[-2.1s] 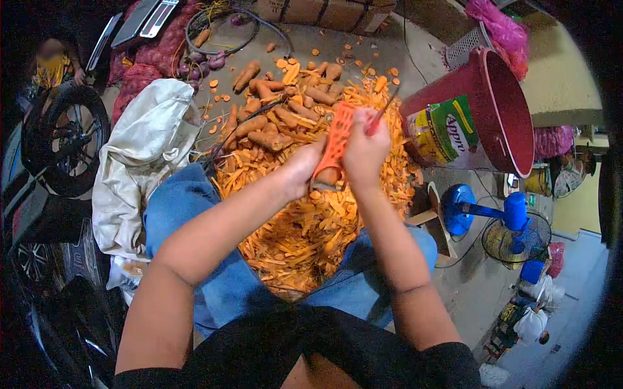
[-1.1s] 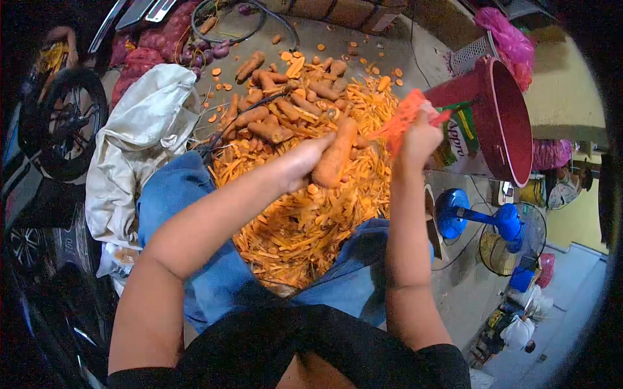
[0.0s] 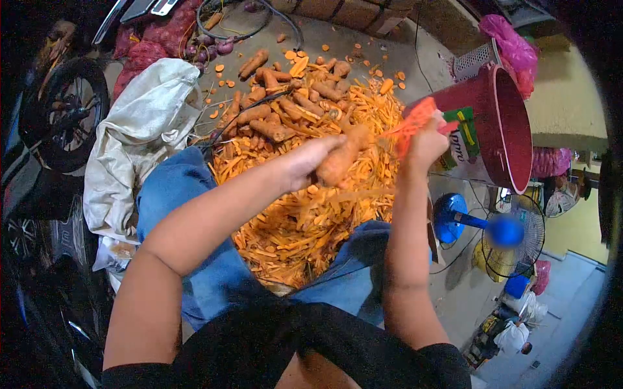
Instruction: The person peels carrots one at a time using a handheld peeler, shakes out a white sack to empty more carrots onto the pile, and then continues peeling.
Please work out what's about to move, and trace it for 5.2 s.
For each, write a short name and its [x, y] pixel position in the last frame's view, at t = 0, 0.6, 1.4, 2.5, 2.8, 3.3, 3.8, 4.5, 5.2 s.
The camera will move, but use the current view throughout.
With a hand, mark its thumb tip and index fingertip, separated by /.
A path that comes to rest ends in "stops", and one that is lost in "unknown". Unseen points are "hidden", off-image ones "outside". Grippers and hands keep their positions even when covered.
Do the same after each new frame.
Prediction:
orange plastic peeler: [413, 123] [390, 127] [384, 129] [387, 128] [381, 127] [412, 123] [417, 124] [349, 143] [401, 121]
red-handled knife: [452, 126] [435, 124] [426, 123] [428, 120] [428, 121] [455, 123] [456, 127] [399, 127] [437, 122]
medium carrot: [343, 157] [342, 148] [351, 170] [349, 169] [339, 146] [346, 153] [349, 167] [337, 171] [351, 172]
left hand: [346, 141]/[359, 153] [338, 135]/[353, 146] [351, 146]/[365, 154] [355, 146]/[367, 161] [335, 125]/[352, 140] [349, 134]/[361, 150] [358, 153]/[366, 175] [345, 134]/[362, 148] [355, 149]/[365, 167]
right hand: [433, 112]/[424, 116] [418, 110]/[411, 111] [416, 111]/[410, 113] [416, 109]/[411, 113] [410, 108]/[402, 109] [435, 112]/[425, 114] [444, 115]/[432, 119] [391, 111]/[386, 115] [427, 109]/[421, 112]

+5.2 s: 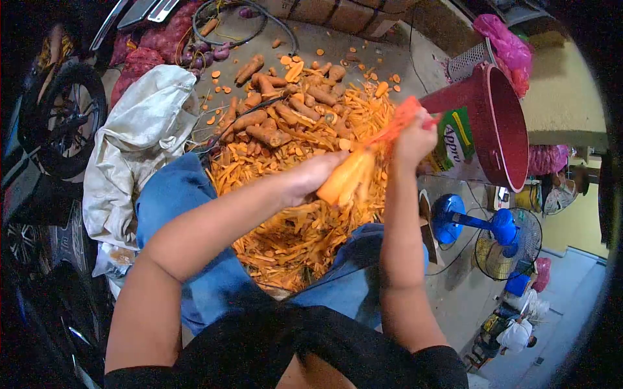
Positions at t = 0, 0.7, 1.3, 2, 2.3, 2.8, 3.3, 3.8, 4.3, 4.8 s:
orange plastic peeler: [395, 124] [421, 129] [354, 170] [324, 187] [353, 160] [341, 167] [342, 175] [343, 183] [493, 158] [451, 149]
red-handled knife: [430, 124] [456, 132] [365, 135] [375, 114] [380, 106] [346, 132] [361, 143] [376, 136] [475, 149] [489, 140]
medium carrot: [346, 175] [350, 179] [338, 129] [337, 135] [342, 122] [326, 122] [349, 182] [321, 153] [513, 120] hidden
left hand: [349, 153]/[360, 170] [353, 162]/[356, 164] [335, 150]/[327, 125] [348, 158]/[347, 132] [330, 140]/[329, 112] [323, 140]/[324, 112] [339, 185]/[354, 162] [300, 160]/[309, 138] [295, 122]/[290, 86] [266, 126]/[261, 135]
right hand: [420, 111]/[415, 115] [443, 118]/[434, 124] [358, 143]/[362, 145] [310, 144]/[303, 135] [357, 118]/[349, 110] [346, 140]/[353, 143] [351, 153]/[353, 159] [345, 152]/[340, 158] [517, 157]/[505, 136] [474, 129]/[465, 128]

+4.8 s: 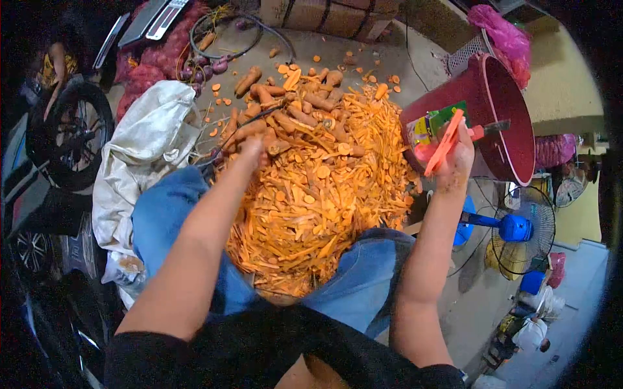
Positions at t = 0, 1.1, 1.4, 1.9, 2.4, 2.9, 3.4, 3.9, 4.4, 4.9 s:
orange plastic peeler: [444, 143] [382, 159] [348, 145] [416, 132] [416, 135] [415, 135] [413, 134] [380, 136] [341, 150] [326, 153]
red-handled knife: [484, 130] [430, 139] [400, 120] [451, 138] [450, 139] [448, 140] [445, 138] [428, 130] [388, 128] [377, 125]
large thick carrot: [273, 146] [339, 157] [323, 158] [333, 184] [336, 185] [338, 192] [343, 183] [330, 170] [324, 178] [319, 178]
left hand: [264, 135]/[261, 144] [332, 130]/[348, 144] [319, 142]/[340, 153] [328, 161]/[343, 178] [333, 162]/[349, 176] [336, 170]/[347, 184] [341, 163]/[352, 168] [327, 149]/[341, 164] [324, 146]/[344, 159] [322, 144]/[338, 158]
right hand: [466, 120]/[458, 120] [404, 125]/[395, 126] [365, 119]/[362, 125] [431, 122]/[424, 125] [433, 125]/[429, 132] [436, 124]/[433, 125] [432, 125]/[431, 129] [404, 118]/[397, 119] [374, 121]/[372, 123] [362, 121]/[358, 124]

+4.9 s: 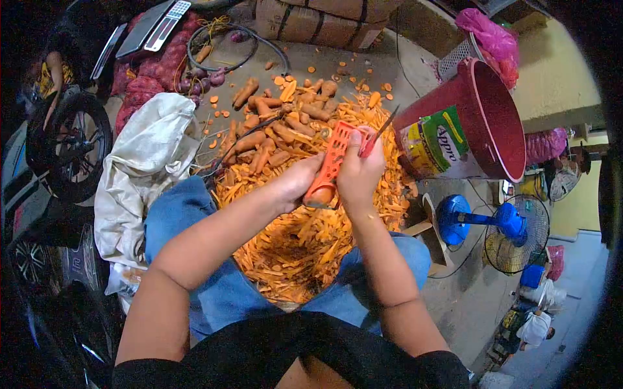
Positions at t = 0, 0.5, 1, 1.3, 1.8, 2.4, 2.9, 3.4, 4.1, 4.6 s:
orange plastic peeler: [331, 161] [337, 161] [339, 159] [412, 139] [416, 141] [405, 138] [411, 137] [415, 138] [375, 146] [380, 144]
red-handled knife: [377, 134] [387, 138] [391, 141] [444, 143] [447, 145] [442, 137] [445, 142] [451, 145] [425, 138] [432, 137]
large thick carrot: [324, 185] [323, 182] [323, 180] [337, 183] [341, 190] [337, 181] [339, 179] [341, 183] [333, 165] [335, 173]
left hand: [325, 153]/[341, 165] [328, 152]/[342, 165] [325, 151]/[341, 165] [336, 164]/[348, 178] [343, 168]/[355, 181] [337, 162]/[349, 174] [341, 162]/[353, 174] [338, 166]/[349, 178] [326, 149]/[342, 162] [333, 160]/[347, 171]
right hand: [363, 131]/[359, 134] [367, 132]/[363, 135] [371, 132]/[368, 135] [430, 132]/[424, 134] [432, 132]/[426, 135] [421, 129]/[416, 130] [426, 132]/[418, 134] [435, 129]/[428, 132] [405, 126]/[397, 129] [404, 126]/[397, 127]

